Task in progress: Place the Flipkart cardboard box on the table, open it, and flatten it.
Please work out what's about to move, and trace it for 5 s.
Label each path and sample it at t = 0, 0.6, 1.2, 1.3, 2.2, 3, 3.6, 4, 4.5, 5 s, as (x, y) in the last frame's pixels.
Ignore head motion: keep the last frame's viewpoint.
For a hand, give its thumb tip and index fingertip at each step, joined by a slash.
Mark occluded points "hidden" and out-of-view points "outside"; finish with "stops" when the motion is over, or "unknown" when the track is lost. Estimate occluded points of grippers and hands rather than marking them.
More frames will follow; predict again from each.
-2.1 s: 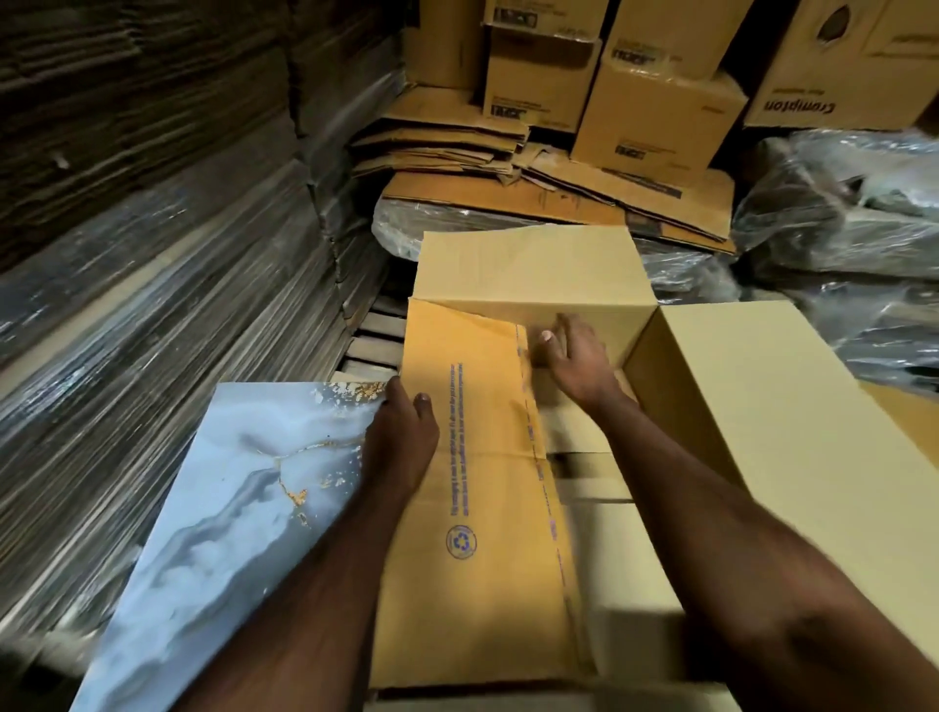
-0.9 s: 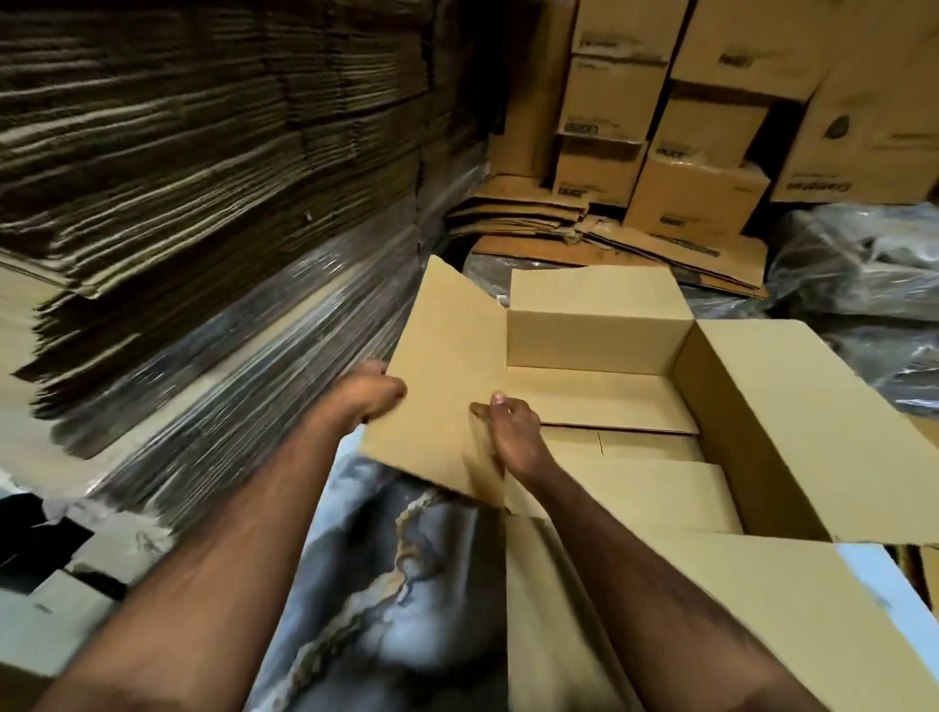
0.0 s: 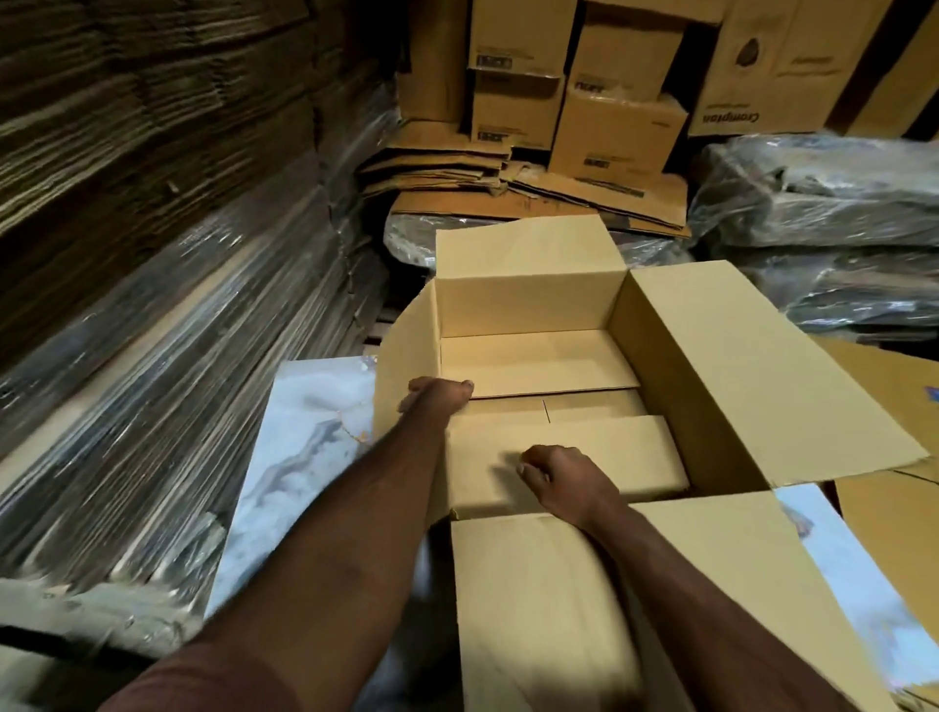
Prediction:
brown Flipkart cardboard box: (572, 396) (585, 399) (653, 312) (665, 296) (641, 306) (621, 268) (587, 230) (575, 323) (484, 378) (510, 427)
left hand: (474, 384)/(416, 393) (456, 389)/(449, 396) (484, 286)/(481, 279) (489, 262)/(482, 255) (448, 246)/(438, 262) (446, 256)/(435, 267) (488, 242)/(445, 266) (413, 322)/(425, 339) (297, 360)/(260, 347) (292, 388)/(303, 402)
right hand: (524, 467)/(527, 476) (526, 489)/(539, 454) (532, 416)/(547, 364) (535, 397)/(546, 355) (588, 285)/(586, 268) (576, 164)/(557, 106) (471, 133)/(442, 84) (501, 276)/(493, 259) (470, 359)/(457, 338) (471, 439)/(449, 395)

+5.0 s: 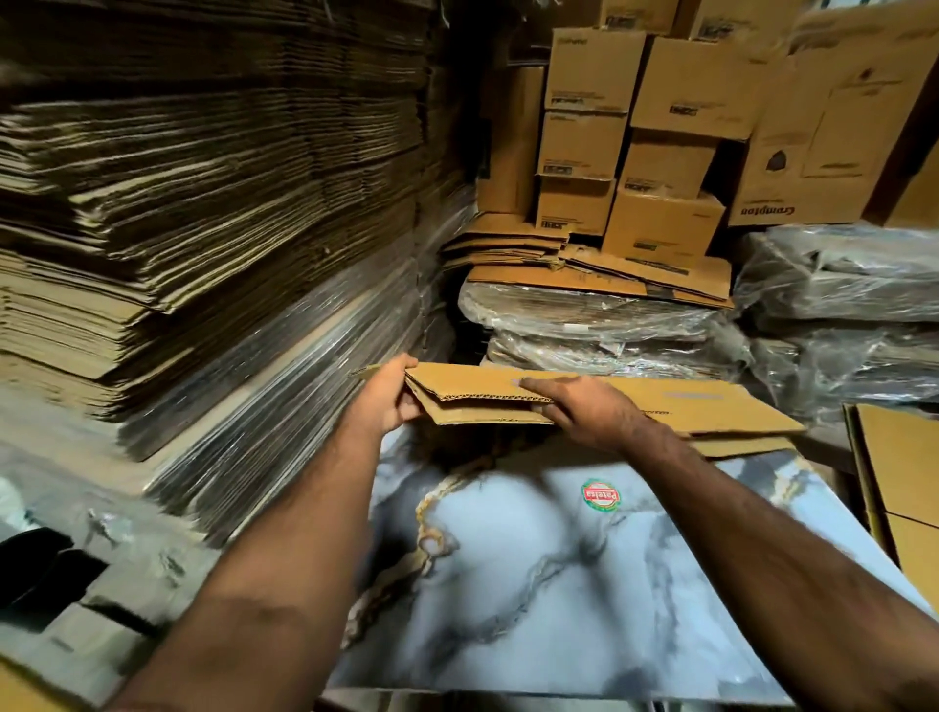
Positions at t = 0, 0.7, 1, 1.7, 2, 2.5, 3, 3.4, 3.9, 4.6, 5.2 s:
brown Flipkart cardboard box: (565, 399) (628, 444) (677, 463) (642, 470) (626, 487) (701, 458) outside outside outside outside outside
left hand: (415, 365)/(424, 372) (549, 407)/(561, 411) (550, 448)/(554, 435) (573, 477)/(578, 473) (515, 496)/(520, 478) (596, 459)/(600, 450) (911, 447)/(915, 448) outside outside outside outside
right hand: (538, 402)/(522, 374) (648, 446)/(619, 427) (723, 485)/(678, 471) (710, 485)/(694, 485) (735, 545)/(731, 521) (821, 547)/(810, 456) outside outside outside outside outside

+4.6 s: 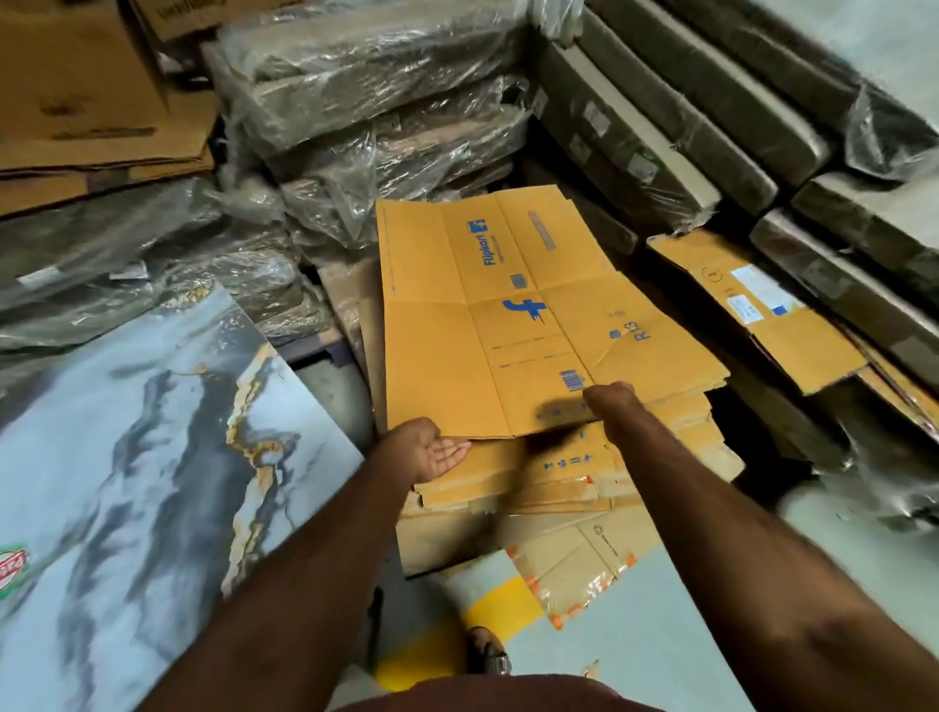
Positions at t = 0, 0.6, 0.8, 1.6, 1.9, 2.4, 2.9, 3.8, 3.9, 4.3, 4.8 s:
brown Flipkart cardboard box: (528, 316) (350, 455) stops
left hand: (440, 438)/(460, 445) (237, 432)/(249, 450) outside outside outside unknown
right hand: (583, 396)/(596, 400) (286, 422)/(288, 410) (23, 640)/(51, 616) outside outside outside outside unknown

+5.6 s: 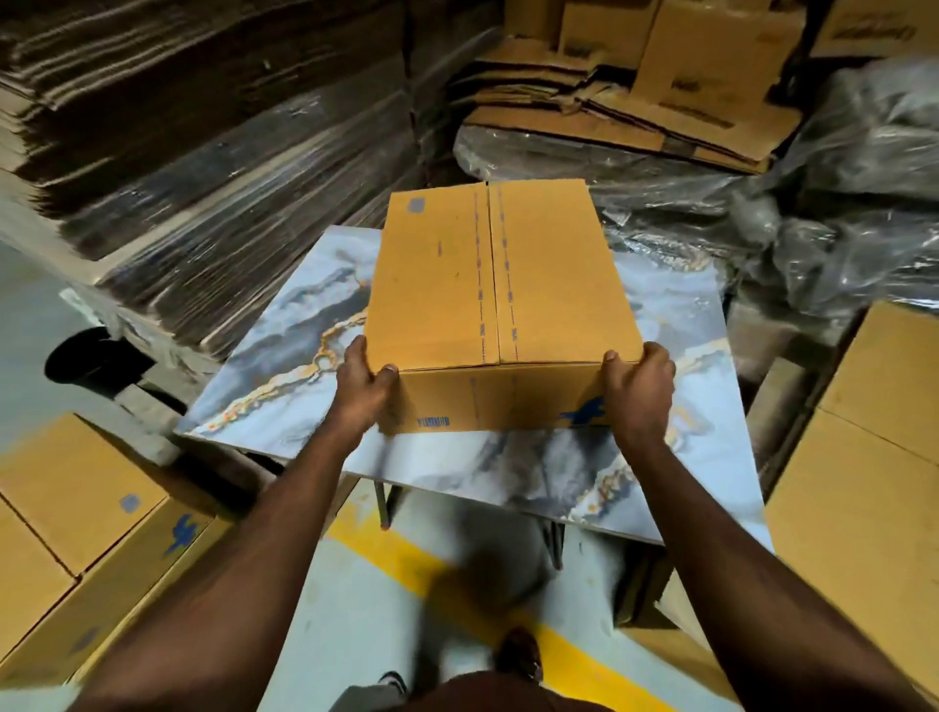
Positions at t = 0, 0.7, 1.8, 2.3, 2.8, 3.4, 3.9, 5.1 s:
brown Flipkart cardboard box: (502, 305) (491, 290) (464, 240) (432, 212) (444, 199) (487, 261) (491, 263) (516, 265)
left hand: (392, 368)/(372, 343) (529, 361)/(533, 308) (487, 252)/(479, 181) (386, 222)/(395, 223) (353, 216)/(426, 225) (401, 319)/(456, 353) (452, 305)/(460, 344) (510, 286)/(472, 241)
right hand: (614, 355)/(644, 349) (601, 417)/(607, 383) (642, 249)/(609, 272) (466, 249)/(495, 221) (441, 219)/(475, 141) (479, 234)/(489, 226) (504, 293)/(502, 303) (532, 253)/(527, 252)

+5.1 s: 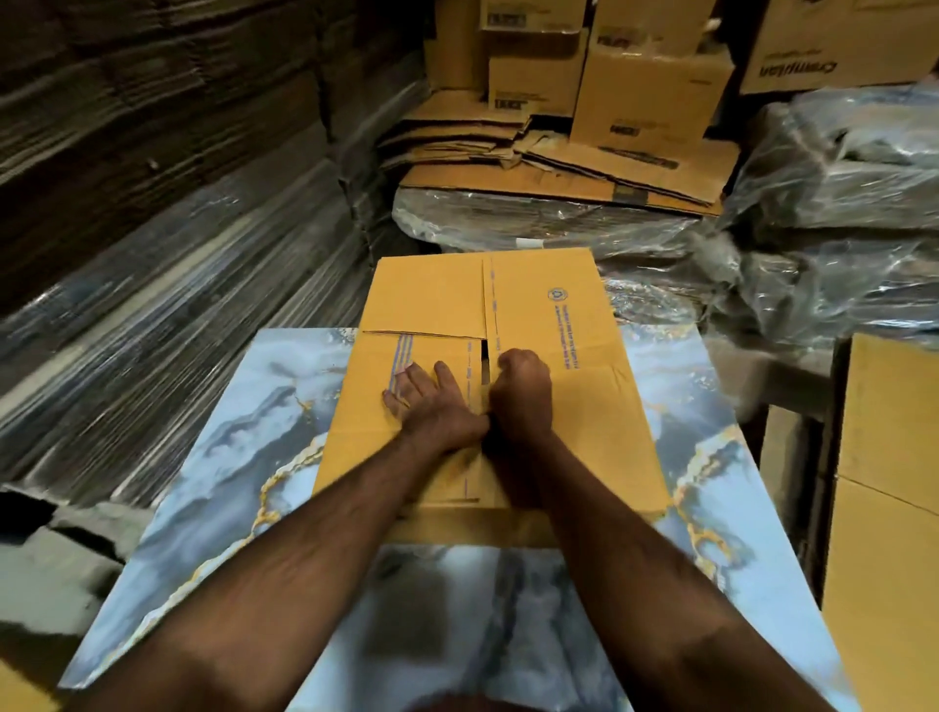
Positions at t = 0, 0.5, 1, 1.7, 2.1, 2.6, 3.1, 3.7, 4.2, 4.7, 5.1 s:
brown Flipkart cardboard box: (491, 389) (496, 397) (493, 396) (474, 412) (462, 428) (435, 445) (443, 458) (470, 440) (491, 417) (525, 414) (529, 409)
left hand: (488, 418)/(433, 363) (460, 363)/(430, 348) (454, 346)/(436, 327) (430, 315)/(420, 318) (448, 331)/(425, 348) (386, 460)/(386, 420) (397, 464)/(395, 412) (422, 460)/(397, 397) (492, 428)/(458, 369) (501, 431)/(473, 375) (499, 427)/(468, 379)
right hand: (509, 373)/(501, 369) (438, 405)/(445, 363) (450, 395)/(451, 369) (387, 405)/(430, 370) (388, 482)/(427, 468) (365, 618)/(363, 558) (375, 640)/(414, 550) (389, 396)/(422, 376) (457, 371)/(494, 323) (587, 407)/(627, 342) (587, 385)/(600, 335)

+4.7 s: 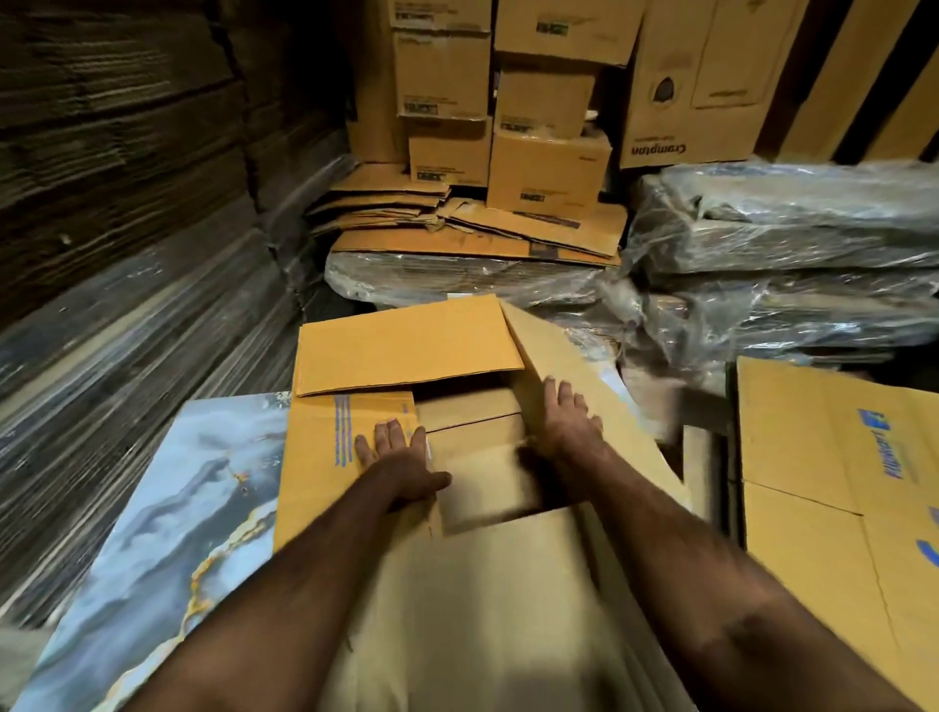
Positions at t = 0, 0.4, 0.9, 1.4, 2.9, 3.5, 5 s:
brown Flipkart cardboard box: (469, 455) (473, 450) (443, 446) (432, 433) (417, 430) (386, 429) (444, 327)
left hand: (448, 475)/(417, 424) (446, 471)/(412, 428) (344, 410)/(283, 392) (338, 401)/(284, 378) (309, 383)/(302, 398) (143, 349)/(151, 324) (277, 336)/(287, 326)
right hand: (525, 442)/(553, 379) (523, 421)/(529, 375) (363, 416)/(376, 405) (350, 380)/(376, 337) (421, 363)/(387, 386) (291, 407)/(265, 414) (383, 420)/(409, 377)

